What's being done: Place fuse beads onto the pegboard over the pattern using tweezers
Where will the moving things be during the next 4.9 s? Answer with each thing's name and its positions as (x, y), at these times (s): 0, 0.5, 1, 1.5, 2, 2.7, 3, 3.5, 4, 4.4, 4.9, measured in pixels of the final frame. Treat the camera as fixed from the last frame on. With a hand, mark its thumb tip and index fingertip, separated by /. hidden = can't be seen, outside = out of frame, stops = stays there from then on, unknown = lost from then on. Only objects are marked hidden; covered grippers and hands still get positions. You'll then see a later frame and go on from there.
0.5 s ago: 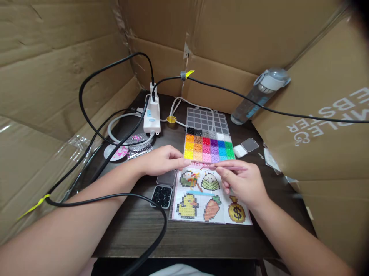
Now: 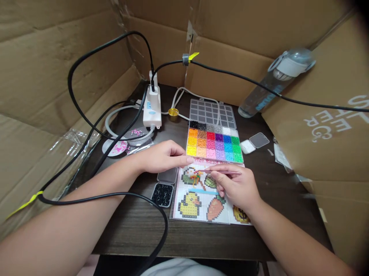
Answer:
pink tweezers: (220, 171) (218, 171) (217, 171) (218, 171) (237, 136) (231, 138) stops
right hand: (210, 172)/(208, 172) (209, 173)/(207, 173) (210, 173)/(208, 172) (209, 171)/(207, 171) (227, 136)/(224, 136) (224, 135)/(223, 136) stops

